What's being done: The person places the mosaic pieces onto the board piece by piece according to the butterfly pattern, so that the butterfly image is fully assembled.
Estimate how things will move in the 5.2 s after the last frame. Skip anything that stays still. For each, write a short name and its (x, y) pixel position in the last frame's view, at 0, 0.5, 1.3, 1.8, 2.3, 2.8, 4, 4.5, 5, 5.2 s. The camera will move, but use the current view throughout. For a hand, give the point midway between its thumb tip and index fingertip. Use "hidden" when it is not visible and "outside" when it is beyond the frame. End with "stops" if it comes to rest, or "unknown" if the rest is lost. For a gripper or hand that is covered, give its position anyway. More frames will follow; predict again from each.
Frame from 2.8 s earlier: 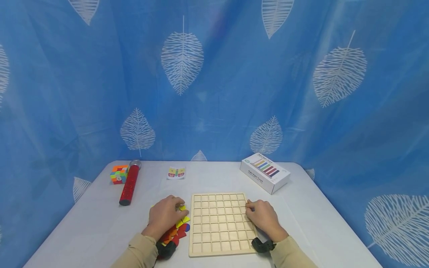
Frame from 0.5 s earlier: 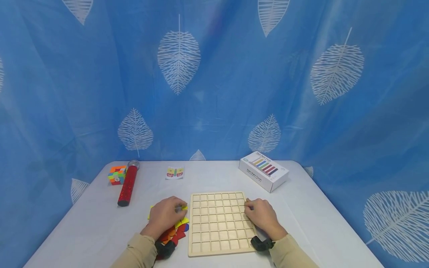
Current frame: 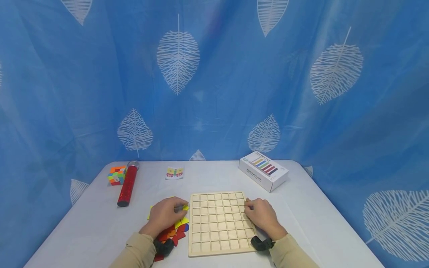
yellow curved mosaic piece: (186, 208) (185, 207) (184, 206) (193, 205) (197, 204) stops
left hand: (188, 210) (188, 210) (184, 209) (192, 204) (197, 202) (197, 205) (164, 210) stops

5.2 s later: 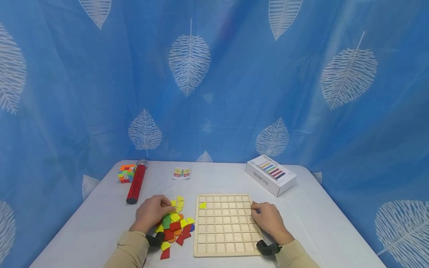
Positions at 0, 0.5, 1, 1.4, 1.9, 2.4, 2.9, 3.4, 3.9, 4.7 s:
yellow square mosaic piece: hidden (173, 205) (195, 204) (206, 201) (211, 203) stops
left hand: (172, 211) (174, 203) (194, 201) (206, 199) (210, 200) (210, 204) (183, 195) (176, 198) (181, 200) (180, 197)

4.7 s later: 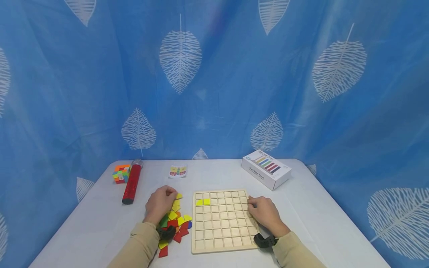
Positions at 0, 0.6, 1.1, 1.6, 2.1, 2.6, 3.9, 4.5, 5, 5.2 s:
small yellow mosaic piece: (179, 197) (193, 195) (210, 199) (214, 201) stops
left hand: (176, 195) (193, 194) (210, 196) (214, 198) (214, 200) (207, 197) (164, 210) (163, 209) (163, 207) (165, 205)

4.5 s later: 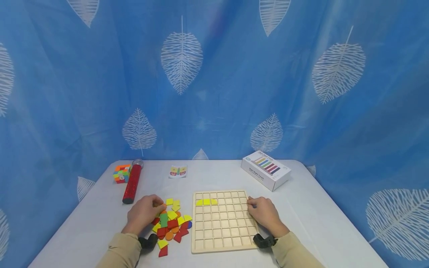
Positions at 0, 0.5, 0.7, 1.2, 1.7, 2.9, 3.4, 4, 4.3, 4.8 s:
orange round mosaic piece: (163, 208) (163, 206) (166, 204) (186, 202) (216, 198) (222, 201) stops
left hand: (163, 209) (164, 207) (165, 204) (186, 201) (216, 198) (214, 194) (159, 197) (153, 210) (157, 206) (178, 210)

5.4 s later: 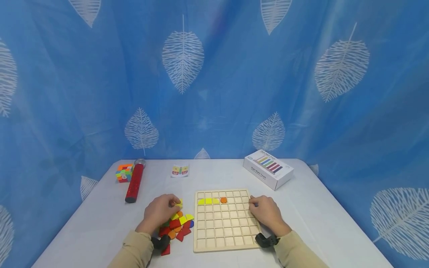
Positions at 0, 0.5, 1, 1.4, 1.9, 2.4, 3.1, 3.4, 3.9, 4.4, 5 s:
small yellow mosaic piece: (179, 205) (190, 197) (221, 195) (231, 199) stops
yellow square mosaic piece: (159, 206) (159, 206) (159, 206) (159, 206) (159, 206) (159, 206) (159, 206) (159, 206) (159, 205) (159, 205) (163, 198)
left hand: (180, 208) (193, 200) (221, 197) (231, 198) (233, 199) (229, 196) (154, 201) (155, 207) (156, 208) (155, 206) (162, 196)

